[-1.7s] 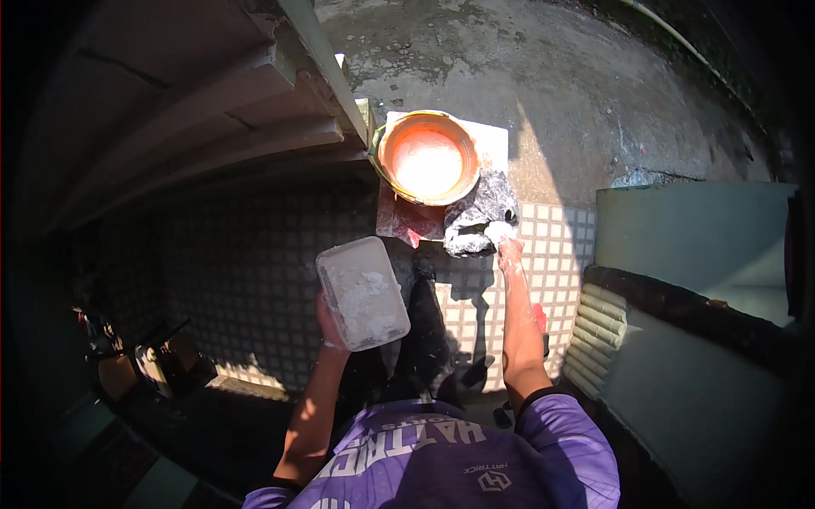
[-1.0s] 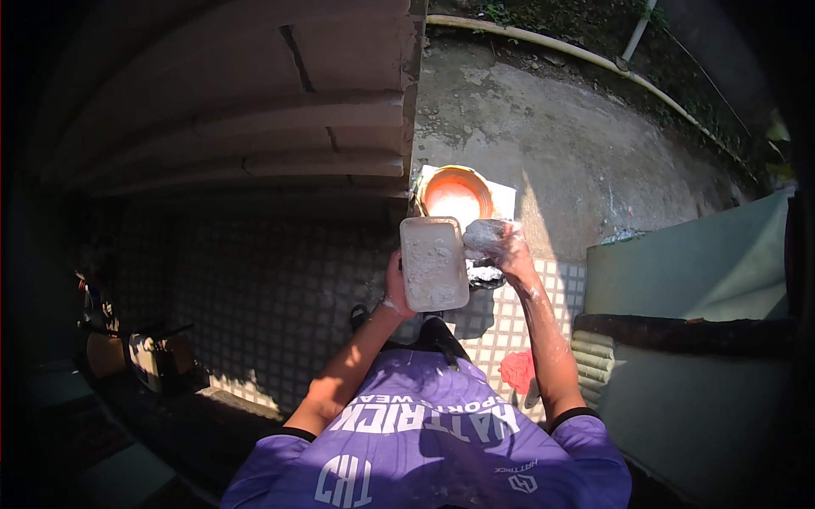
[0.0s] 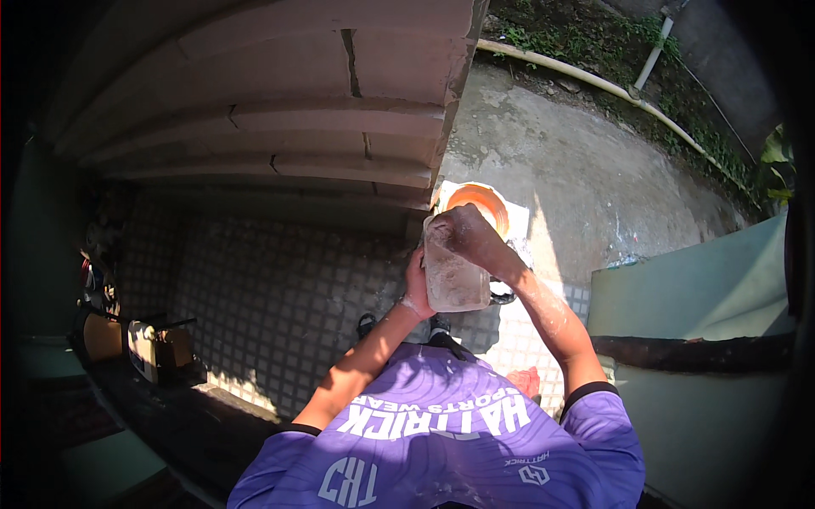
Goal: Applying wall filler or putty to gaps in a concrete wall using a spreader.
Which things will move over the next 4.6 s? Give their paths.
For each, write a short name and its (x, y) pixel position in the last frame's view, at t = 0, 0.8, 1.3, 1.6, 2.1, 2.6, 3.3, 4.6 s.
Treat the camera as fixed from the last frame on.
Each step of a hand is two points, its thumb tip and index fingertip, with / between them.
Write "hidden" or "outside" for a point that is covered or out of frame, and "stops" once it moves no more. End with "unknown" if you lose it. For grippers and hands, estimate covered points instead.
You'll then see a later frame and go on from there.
clear plastic tub of filler: (455, 268) (446, 264) (448, 266) (449, 268) (427, 271) (415, 286) (426, 286) (433, 285)
black plastic bag of powder: (502, 291) (502, 291) (502, 291) (502, 291) (502, 291) (501, 273) (519, 260) (507, 269)
left hand: (421, 246)/(452, 241) (414, 245)/(453, 239) (414, 248)/(448, 244) (413, 250)/(447, 244) (393, 258)/(424, 251) (386, 271)/(421, 264) (399, 271)/(432, 265) (410, 268)/(439, 267)
right hand: (445, 239)/(435, 231) (465, 273)/(455, 270) (464, 262)/(445, 252) (458, 255)/(435, 236) (503, 245)/(504, 233) (486, 308)/(487, 292) (518, 307)/(518, 301) (483, 287)/(489, 281)

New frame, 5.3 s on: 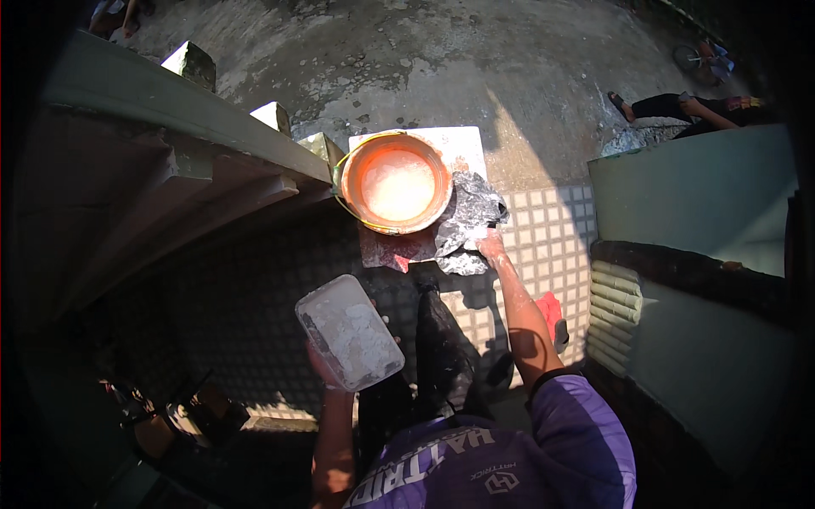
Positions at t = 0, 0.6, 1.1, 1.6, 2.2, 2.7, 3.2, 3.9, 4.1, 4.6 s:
clear plastic tub of filler: (350, 333) (397, 302) (399, 325) (367, 350) (342, 370) (326, 373) (314, 365) (318, 366) (322, 360) (324, 354)
left hand: (311, 326)/(361, 294) (344, 293)/(383, 273) (331, 309)/(381, 282) (302, 330)/(350, 310) (272, 348)/(313, 323) (262, 357)/(304, 329) (259, 352)/(300, 331) (263, 354)/(308, 329) (266, 351)/(308, 329) (273, 346)/(309, 323)
right hand: (484, 240)/(483, 234) (517, 262)/(509, 248) (400, 277)/(410, 252) (326, 298)/(318, 282) (290, 347)/(272, 336) (293, 357)/(259, 351) (333, 383)/(289, 369) (348, 390)/(316, 386) (344, 376)/(314, 366) (407, 335)/(395, 301)

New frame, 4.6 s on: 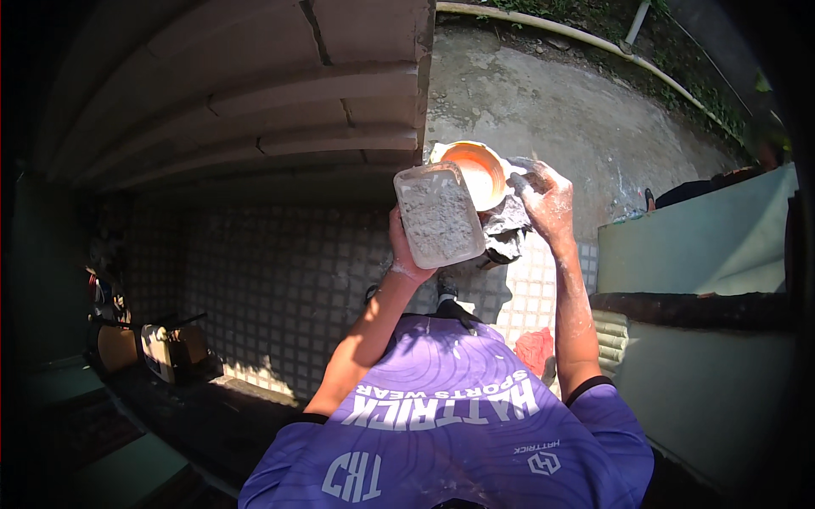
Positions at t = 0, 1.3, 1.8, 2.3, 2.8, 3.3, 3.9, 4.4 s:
clear plastic tub of filler: (438, 215) (332, 293) (263, 314) (199, 323) (156, 297) (131, 270) (106, 259) (101, 240)
red plastic spreader: hidden (451, 246) (341, 221) (200, 210) (125, 200) (113, 211) (98, 251) (89, 238)
left hand: (402, 202)/(438, 191) (306, 309)/(323, 276) (236, 326)/(257, 296) (180, 332)/(191, 306) (142, 314)/(150, 288) (120, 288)/(127, 264) (100, 266)/(105, 247) (96, 247)/(99, 229)
right hand: (513, 181)/(512, 163) (450, 251)/(450, 252) (355, 216)/(357, 204) (210, 211)/(211, 202) (132, 202)/(132, 186) (111, 201)/(113, 196) (102, 262)/(99, 251) (89, 239)/(89, 235)

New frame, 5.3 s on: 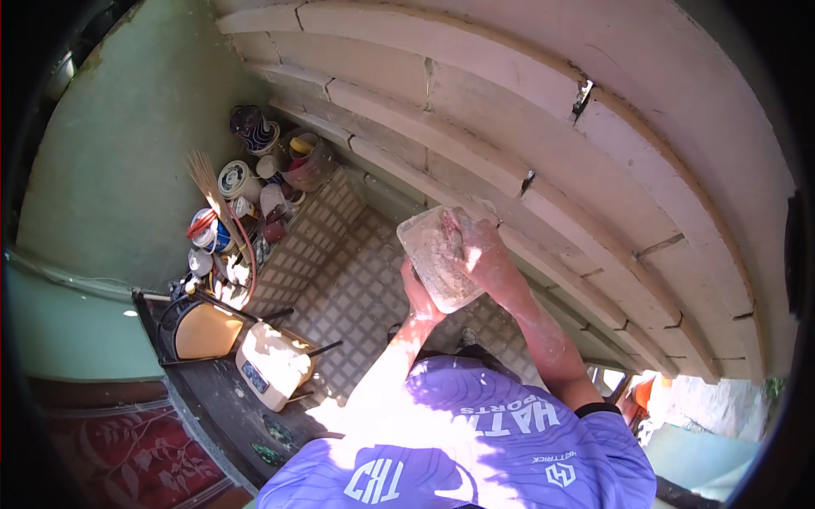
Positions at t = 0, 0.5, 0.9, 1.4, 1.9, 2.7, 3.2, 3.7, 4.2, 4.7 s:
clear plastic tub of filler: (441, 258) (409, 244) (417, 257) (447, 272) (476, 278) (486, 275) (483, 275) (480, 274) (487, 279) (501, 281)
red plastic spreader: (452, 232) (408, 234) (431, 234) (466, 247) (503, 251) (504, 256) (509, 255) (500, 259) (509, 263) (520, 279)
left hand: (409, 249)/(440, 230) (387, 231)/(416, 221) (392, 239)/(425, 230) (418, 251)/(453, 241) (446, 262)/(480, 253) (460, 260)/(490, 250) (455, 258)/(489, 249) (458, 260)/(489, 248) (462, 263)/(496, 254) (479, 272)/(511, 263)
right hand: (450, 247)/(448, 223) (414, 254)/(412, 231) (427, 268)/(440, 243) (463, 261)/(465, 241) (498, 265)/(504, 240) (498, 270)/(502, 242) (509, 269)/(509, 246) (496, 274)/(505, 244) (506, 279)/(508, 250) (508, 293)/(517, 268)

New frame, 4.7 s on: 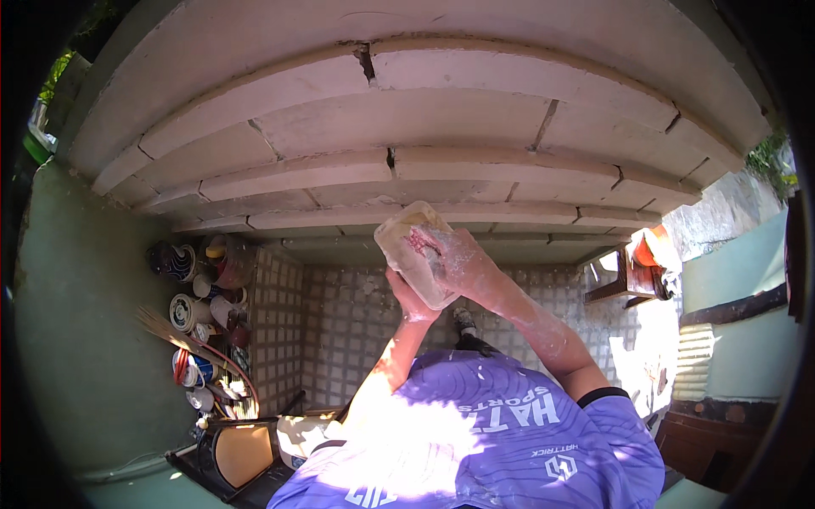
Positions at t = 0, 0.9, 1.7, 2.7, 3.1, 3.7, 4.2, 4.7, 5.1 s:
clear plastic tub of filler: (418, 255) hidden (440, 260) (436, 280) (436, 281) (453, 270) (443, 277) (463, 297) (490, 315)
red plastic spreader: (423, 243) (464, 215) (469, 226) (470, 253) (467, 251) (486, 241) (472, 245) (492, 261) (507, 287)
right hand: (420, 262)/(414, 236) (476, 233)/(458, 204) (468, 254)/(455, 239) (467, 263)/(447, 270) (468, 259)/(448, 267) (483, 251)/(467, 258) (472, 259)/(459, 274) (518, 257)/(503, 243) (513, 300)/(502, 272)

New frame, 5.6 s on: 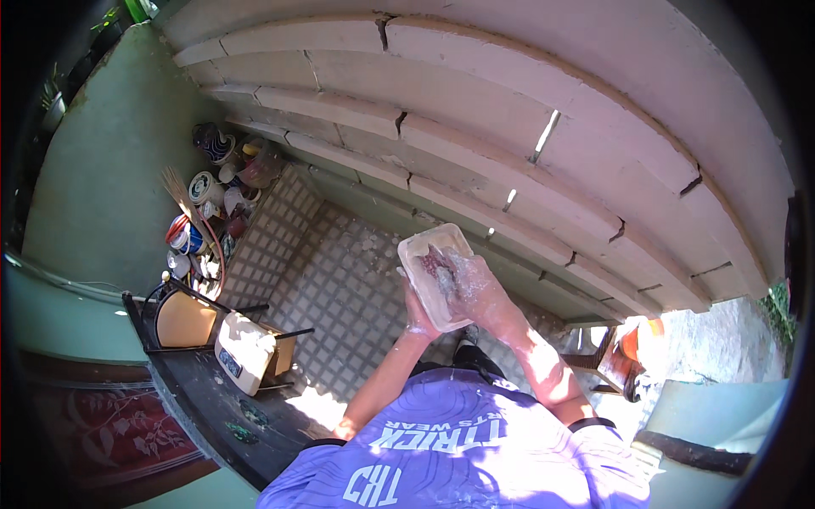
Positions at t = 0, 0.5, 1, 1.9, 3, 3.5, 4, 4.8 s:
clear plastic tub of filler: (438, 277) (471, 257) (445, 233) (435, 238) (472, 254) (462, 251) (454, 252) (447, 256)
red plastic spreader: (436, 265) (486, 241) (456, 218) (461, 210) (485, 240) (495, 230) (457, 238) (468, 234)
left hand: (403, 265)/(437, 248) (430, 250)/(470, 230) (403, 225)/(443, 211) (393, 216)/(432, 211) (432, 232)/(470, 226) (416, 233)/(455, 223) (411, 240)/(448, 226) (399, 239)/(440, 227)
right hand: (441, 287)/(432, 256) (490, 251)/(486, 229) (466, 236)/(463, 214) (459, 227)/(465, 202) (486, 252)/(489, 226) (495, 240)/(499, 211) (458, 251)/(458, 224) (472, 251)/(471, 221)

